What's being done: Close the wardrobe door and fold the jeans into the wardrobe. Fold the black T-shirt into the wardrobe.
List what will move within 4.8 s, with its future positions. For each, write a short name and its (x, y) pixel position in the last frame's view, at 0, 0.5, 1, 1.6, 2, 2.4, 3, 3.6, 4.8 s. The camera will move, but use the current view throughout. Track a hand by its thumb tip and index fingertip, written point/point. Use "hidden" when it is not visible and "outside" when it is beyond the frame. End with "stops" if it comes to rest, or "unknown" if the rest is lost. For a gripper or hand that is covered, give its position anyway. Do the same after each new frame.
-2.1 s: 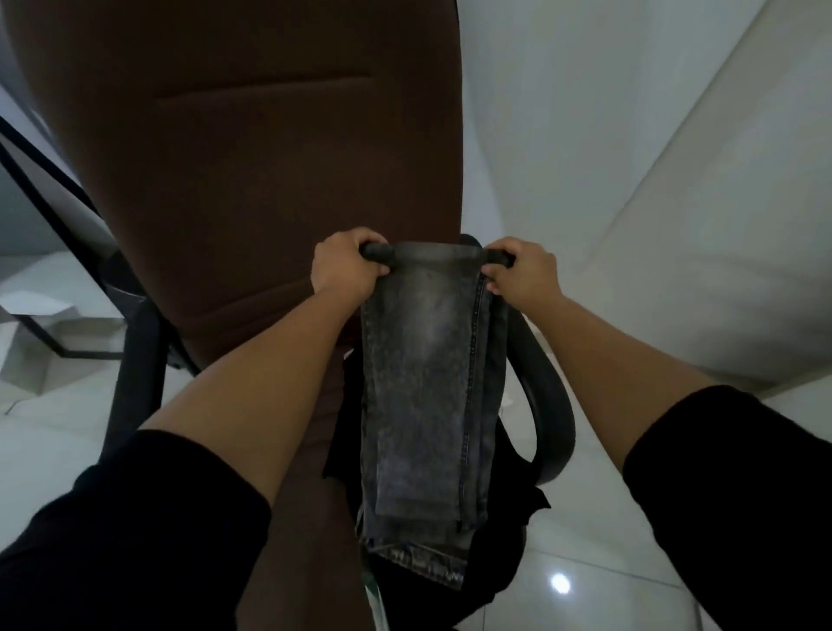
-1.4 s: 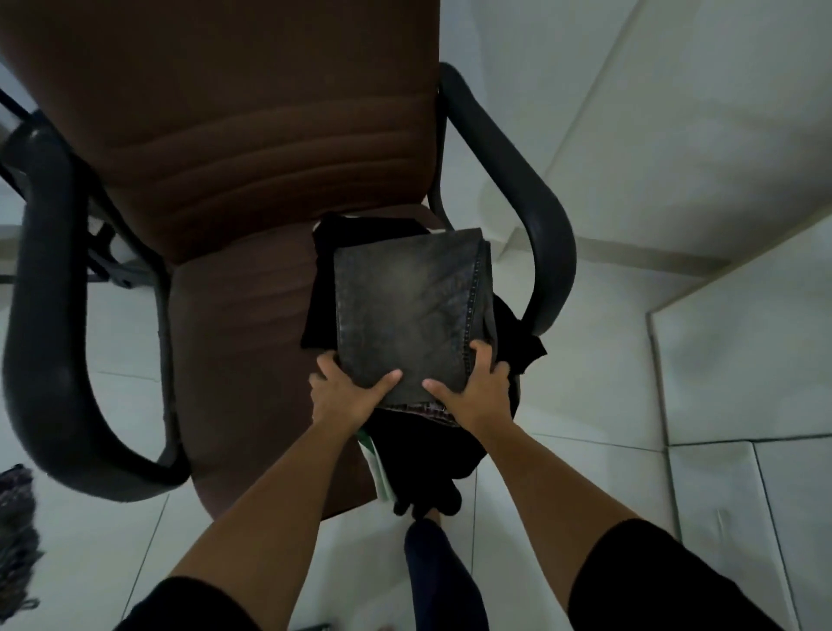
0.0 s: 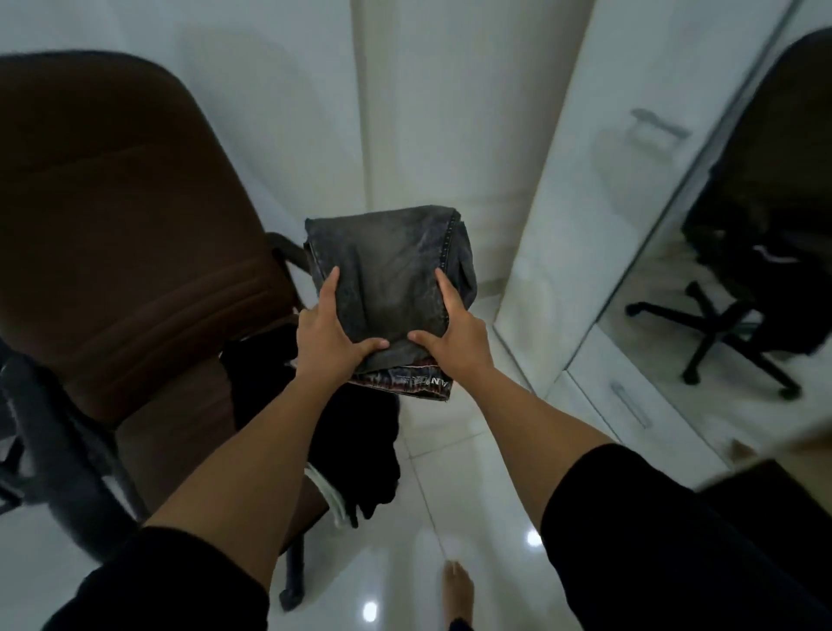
grey jeans: (390, 297) outside outside outside outside outside outside outside hidden
left hand: (391, 340)/(334, 267) (791, 411)/(767, 294) outside outside outside outside outside (757, 425)/(727, 364) (197, 358)/(168, 336)
right hand: (408, 331)/(441, 268) (830, 418)/outside outside outside outside outside outside outside (289, 322)/(295, 289)

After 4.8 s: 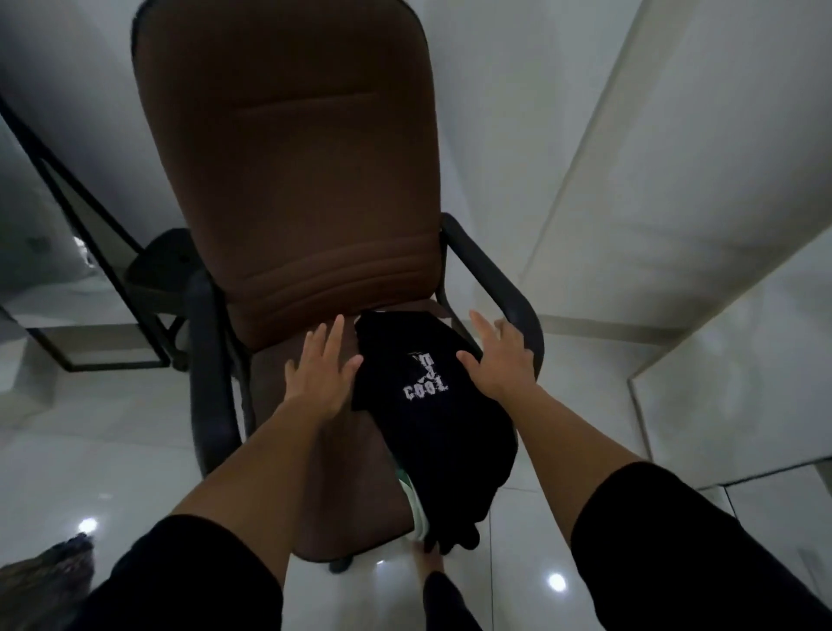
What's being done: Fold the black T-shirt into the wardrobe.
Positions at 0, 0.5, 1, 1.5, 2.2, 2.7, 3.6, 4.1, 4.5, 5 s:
black printed T-shirt: (435, 416) (435, 416) (435, 416) (435, 406) (433, 403) (426, 407) (445, 387) (513, 365) (604, 318) (602, 290)
left hand: (356, 351)/(336, 315) (398, 353)/(387, 326) (417, 377)/(419, 353) (396, 374)/(402, 367) (405, 390)/(411, 384) (391, 379)/(397, 377) (405, 318)/(417, 318) (535, 199)/(564, 201) outside (486, 207)/(468, 195)
right hand: (460, 346)/(477, 308) (446, 351)/(454, 328) (454, 364)/(454, 348) (471, 369)/(482, 359) (453, 341)/(454, 340) (432, 369)/(423, 342) (469, 283)/(468, 279) (590, 124)/(598, 117) (748, 18)/outside outside

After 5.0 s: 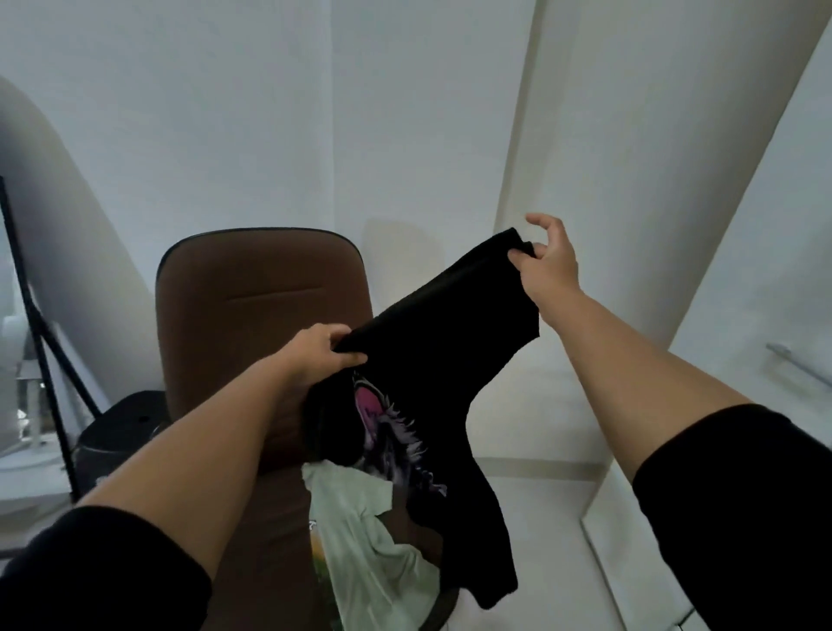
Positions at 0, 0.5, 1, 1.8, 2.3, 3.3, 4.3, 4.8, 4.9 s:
black printed T-shirt: (422, 397) (364, 397) (381, 378) (352, 416) (323, 485) (324, 462) (339, 572) stops
left hand: (367, 358)/(359, 352) (334, 276)/(348, 281) (391, 237)/(382, 232) (290, 299)/(317, 249) (273, 333)/(298, 354) (283, 347)/(305, 348) (307, 540)/(316, 507) (316, 539)/(326, 483) (316, 533)/(328, 482)
right hand: (511, 252)/(524, 217) (521, 279)/(537, 248) (387, 261)/(397, 219) (416, 264)/(395, 220) (437, 343)/(404, 356) (385, 364)/(364, 365) (363, 532)/(354, 499) (358, 511)/(357, 476) (359, 501)/(362, 486)

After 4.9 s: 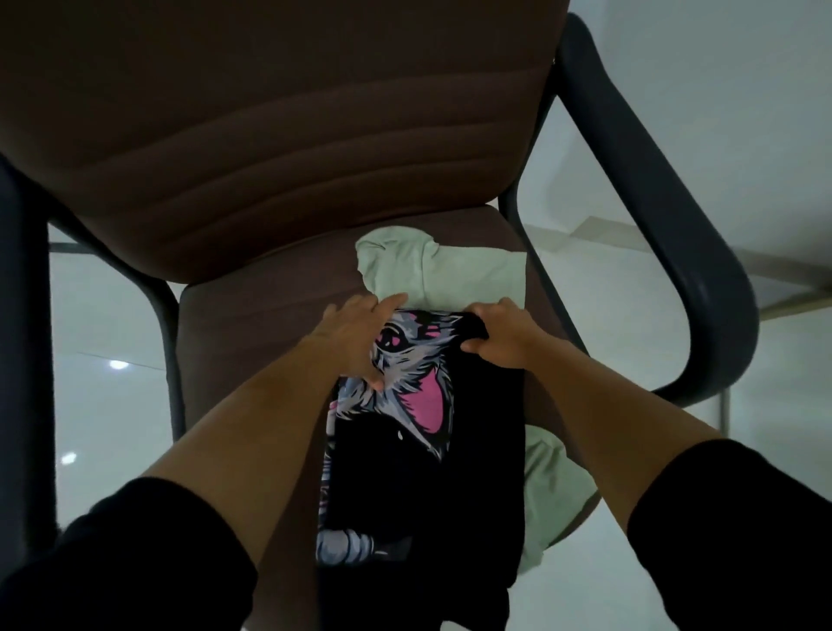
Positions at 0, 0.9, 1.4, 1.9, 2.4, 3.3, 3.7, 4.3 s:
black printed T-shirt: (426, 455) (422, 489) (417, 466) (496, 529) hidden hidden hidden outside
left hand: (383, 388)/(403, 293) (386, 554)/(360, 456) (394, 516)/(369, 402) (447, 576)/(414, 399) unknown
right hand: (461, 343)/(464, 307) (437, 547)/(455, 473) (427, 481)/(458, 410) (518, 535)/(592, 438) unknown

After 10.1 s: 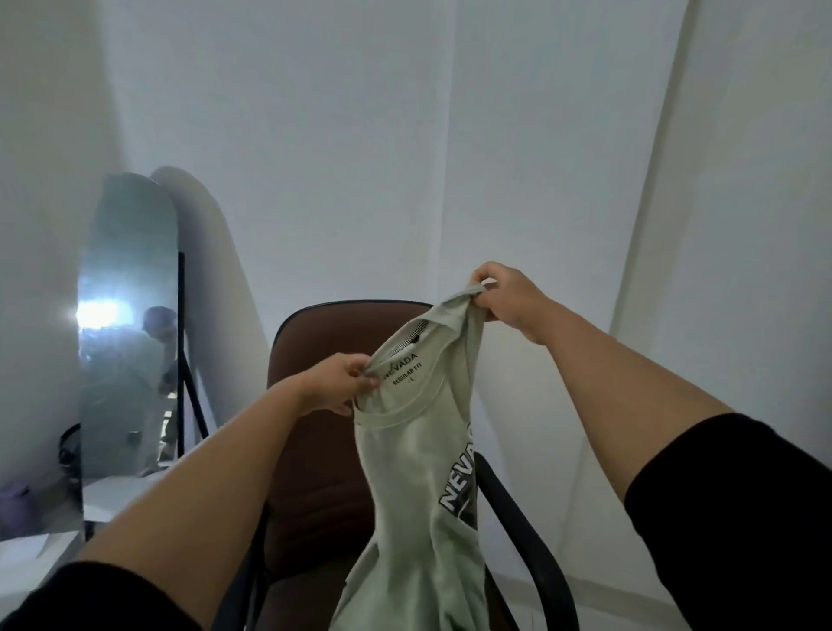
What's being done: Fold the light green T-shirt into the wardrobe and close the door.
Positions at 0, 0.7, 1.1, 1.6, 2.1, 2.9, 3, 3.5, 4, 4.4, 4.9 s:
light green printed T-shirt: (422, 494) (424, 473) (401, 488) (395, 484) (391, 472) (402, 509) (392, 494) (369, 423) (392, 465) (403, 459) (398, 448)
left hand: (379, 382)/(387, 380) (330, 346)/(325, 346) (304, 324)/(309, 321) (309, 335)/(317, 334) (372, 316)/(383, 307) (362, 305)/(410, 293) (347, 287)/(394, 274) (330, 209)/(359, 194) (331, 231)/(356, 235) (347, 244)/(397, 258) (338, 237)/(388, 246)
right hand: (474, 297)/(466, 292) (524, 293)/(518, 301) (525, 329)/(521, 334) (521, 348)/(518, 357) (439, 322)/(440, 322) (426, 380)/(413, 336) (425, 380)/(419, 343) (404, 363)/(423, 347) (464, 385)/(433, 364) (439, 389)/(448, 387) (438, 381)/(437, 391)

